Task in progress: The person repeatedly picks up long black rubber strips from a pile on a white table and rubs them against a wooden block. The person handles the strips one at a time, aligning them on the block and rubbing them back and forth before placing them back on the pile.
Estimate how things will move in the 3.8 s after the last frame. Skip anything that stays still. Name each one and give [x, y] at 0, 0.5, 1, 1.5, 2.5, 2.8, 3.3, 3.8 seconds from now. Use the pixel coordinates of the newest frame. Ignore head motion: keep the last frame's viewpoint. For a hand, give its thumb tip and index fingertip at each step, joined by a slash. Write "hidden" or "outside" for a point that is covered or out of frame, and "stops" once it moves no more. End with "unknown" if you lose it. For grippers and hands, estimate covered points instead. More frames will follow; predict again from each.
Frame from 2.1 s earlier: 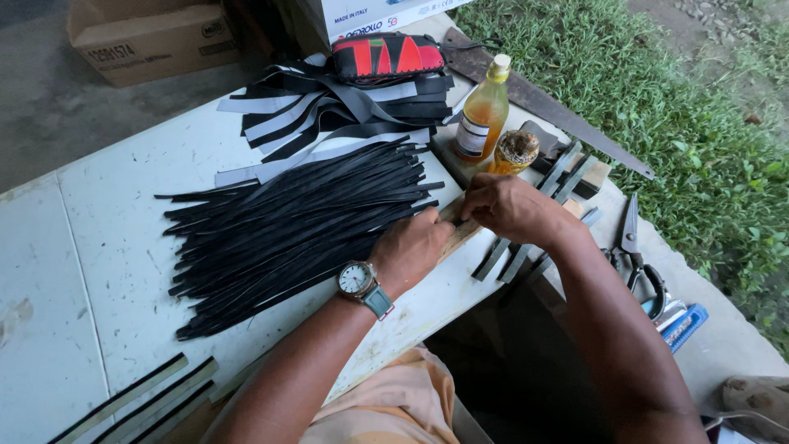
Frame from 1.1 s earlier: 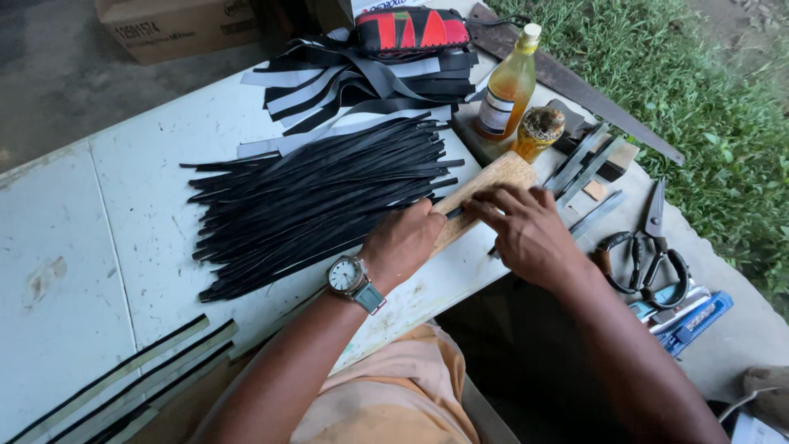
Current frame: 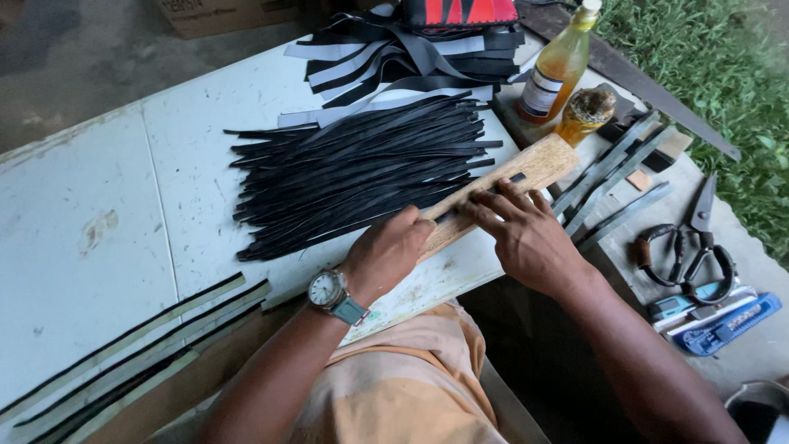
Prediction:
narrow black rubber strip: [438, 220] [428, 220] [417, 230] [394, 244] [368, 256] [365, 257] [347, 266] [353, 260]
left hand: [419, 236]/[426, 232] [410, 239]/[416, 238] [399, 244]/[411, 236] [374, 258]/[386, 252] [345, 270]/[358, 263] [344, 273]/[359, 266] [321, 283]/[334, 272] [314, 289]/[329, 275]
right hand: [505, 238]/[463, 202] [484, 245]/[443, 204] [474, 249]/[435, 217] [459, 261]/[418, 222] [421, 276]/[384, 247] [412, 278]/[378, 245] [400, 284]/[362, 255] [382, 292]/[348, 269]

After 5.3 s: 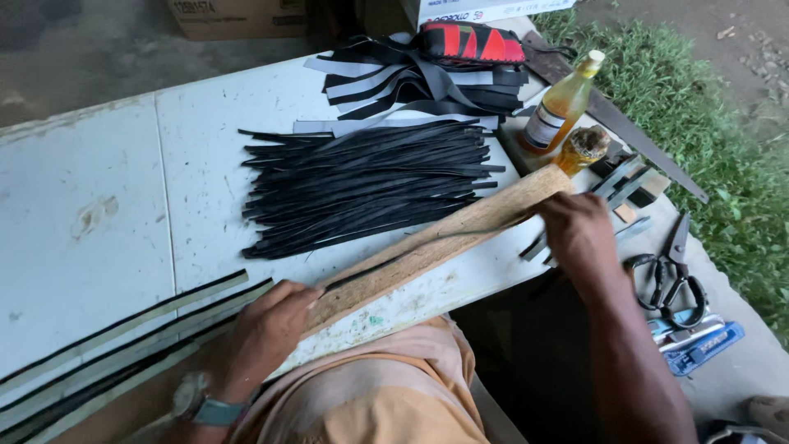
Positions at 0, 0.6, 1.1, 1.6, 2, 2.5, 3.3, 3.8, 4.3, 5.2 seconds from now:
narrow black rubber strip: [392, 260] [458, 224] [459, 224] [466, 223] [468, 218] [474, 216] [460, 226] [404, 262] [419, 252] [436, 239]
left hand: [312, 305]/[322, 286] [389, 273]/[396, 262] [371, 283]/[382, 269] [369, 285]/[380, 274] [384, 313]/[374, 273] [369, 304]/[375, 265] [377, 275]/[373, 276] [315, 305]/[322, 271] [419, 303]/[414, 258] [454, 278]/[444, 234]
right hand: [548, 215]/[535, 208] [449, 279]/[413, 249] [437, 276]/[404, 256] [425, 279]/[390, 260] [423, 292]/[391, 259] [419, 294]/[391, 258] [512, 246]/[486, 201] [450, 290]/[427, 246] [505, 250]/[490, 208] [523, 227]/[518, 191]

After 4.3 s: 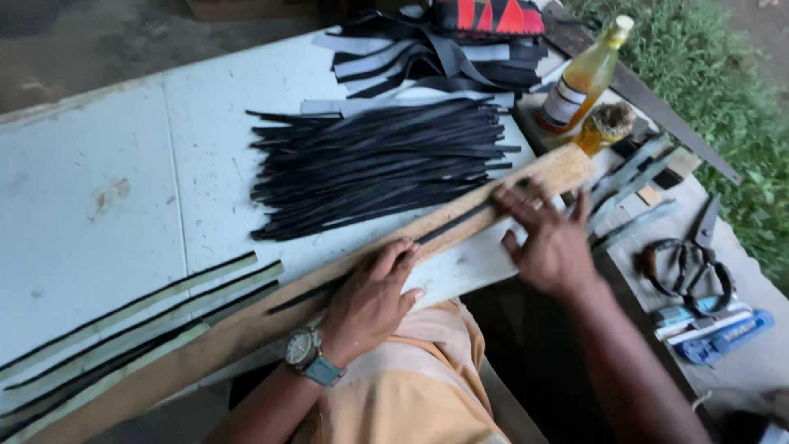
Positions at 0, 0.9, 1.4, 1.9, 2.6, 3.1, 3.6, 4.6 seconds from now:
narrow black rubber strip: [422, 241] [440, 227] [416, 239] [404, 251] [404, 269] [402, 182] hidden hidden
black rubber strip with pale glued side: [128, 308] [128, 308] [128, 308] [128, 308] [128, 308] [128, 308] [128, 308] [247, 95]
left hand: [422, 292]/[416, 246] [458, 267]/[448, 222] [358, 307]/[346, 265] [301, 337]/[293, 307] [276, 331]/[267, 327] [244, 258]/[238, 255] [224, 207]/[226, 204] [272, 100]/[263, 82]
right hand: [511, 238]/[496, 194] [530, 214]/[525, 177] [530, 214]/[525, 178] [534, 203]/[528, 188] [533, 217]/[538, 207] [553, 166]/[557, 148] [507, 190]/[508, 182] [372, 203]/[387, 80]

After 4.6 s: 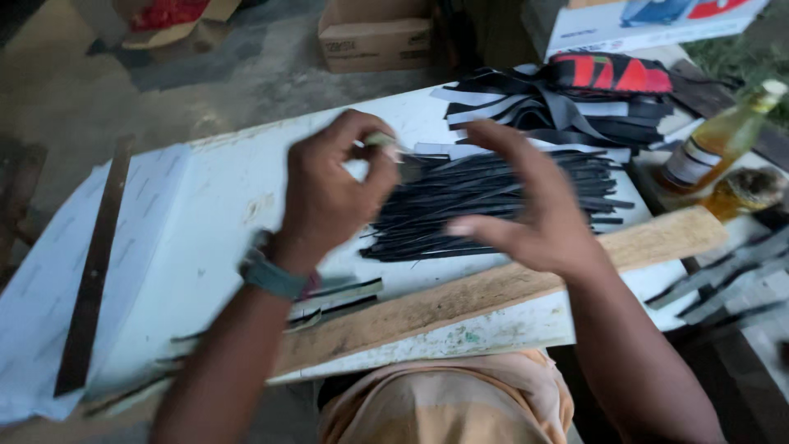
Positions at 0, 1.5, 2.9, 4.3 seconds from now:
black rubber strip with pale glued side: [385, 146] [440, 299] [491, 298] [489, 284]
left hand: [390, 148]/[386, 134] [314, 309]/[316, 300] [598, 257]/[599, 245] [581, 253]/[577, 259]
right hand: [458, 235]/[483, 135] [579, 292]/[552, 275] [630, 241]/[617, 231] [645, 275]/[611, 233]

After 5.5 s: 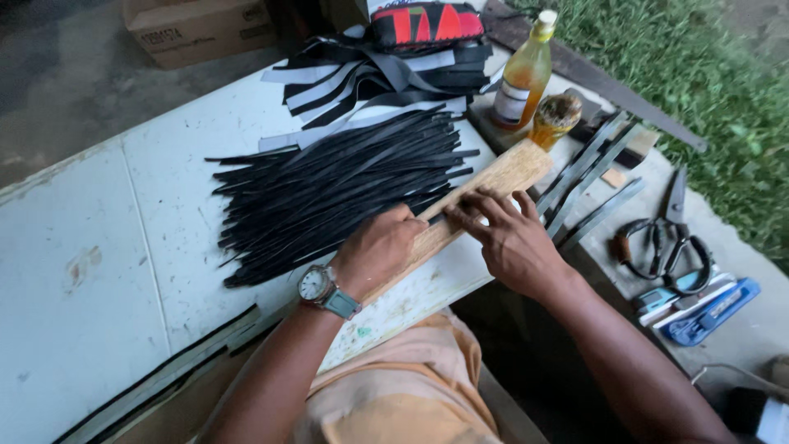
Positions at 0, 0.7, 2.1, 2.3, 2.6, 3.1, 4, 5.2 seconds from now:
black rubber strip with pale glued side: [429, 223] [397, 242] [344, 271] [322, 291] [331, 293] [357, 265] [350, 277] [318, 297]
left hand: [412, 230]/[425, 227] [380, 253]/[395, 244] [333, 287]/[348, 271] [300, 316]/[306, 286] [323, 316]/[312, 282] [366, 268]/[372, 264] [337, 295]/[347, 281] [297, 324]/[311, 306]
right hand: [488, 241]/[450, 203] [459, 255]/[423, 217] [481, 248]/[437, 209] [498, 242]/[462, 196] [507, 233]/[473, 186] [443, 272]/[403, 232] [405, 280]/[370, 255] [372, 301]/[333, 282]

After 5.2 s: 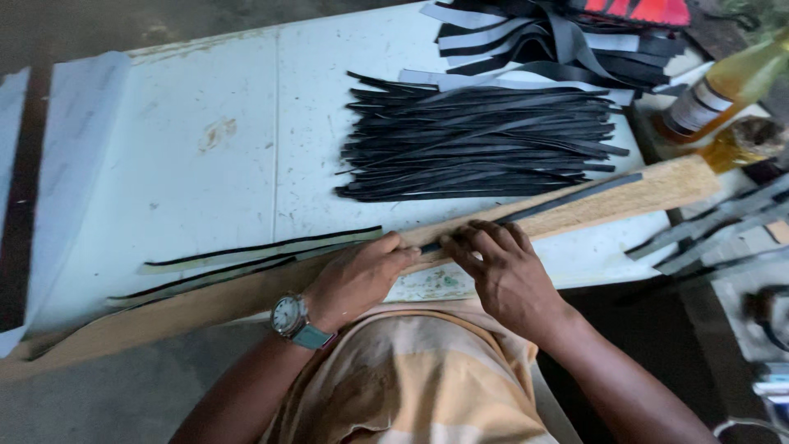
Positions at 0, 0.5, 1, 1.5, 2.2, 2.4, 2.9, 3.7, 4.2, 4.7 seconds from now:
black rubber strip with pale glued side: [429, 247] [417, 247] [432, 244] [484, 224] [556, 208] [559, 205] [554, 210] [548, 214] [536, 217] [512, 228]
left hand: [403, 265]/[418, 253] [392, 263]/[397, 256] [375, 271]/[391, 260] [412, 250]/[422, 236] [456, 240]/[471, 233] [457, 239]/[471, 234] [449, 242]/[456, 234] [447, 264]/[451, 233] [455, 265]/[456, 229] [431, 242]/[435, 237]
right hand: [480, 268]/[447, 237] [469, 268]/[429, 234] [586, 236]/[552, 197] [715, 173]/[696, 152] [536, 256]/[507, 221] [528, 258]/[499, 221] [520, 257]/[488, 229] [502, 267]/[478, 231] [536, 257]/[500, 217] [544, 261]/[522, 208]

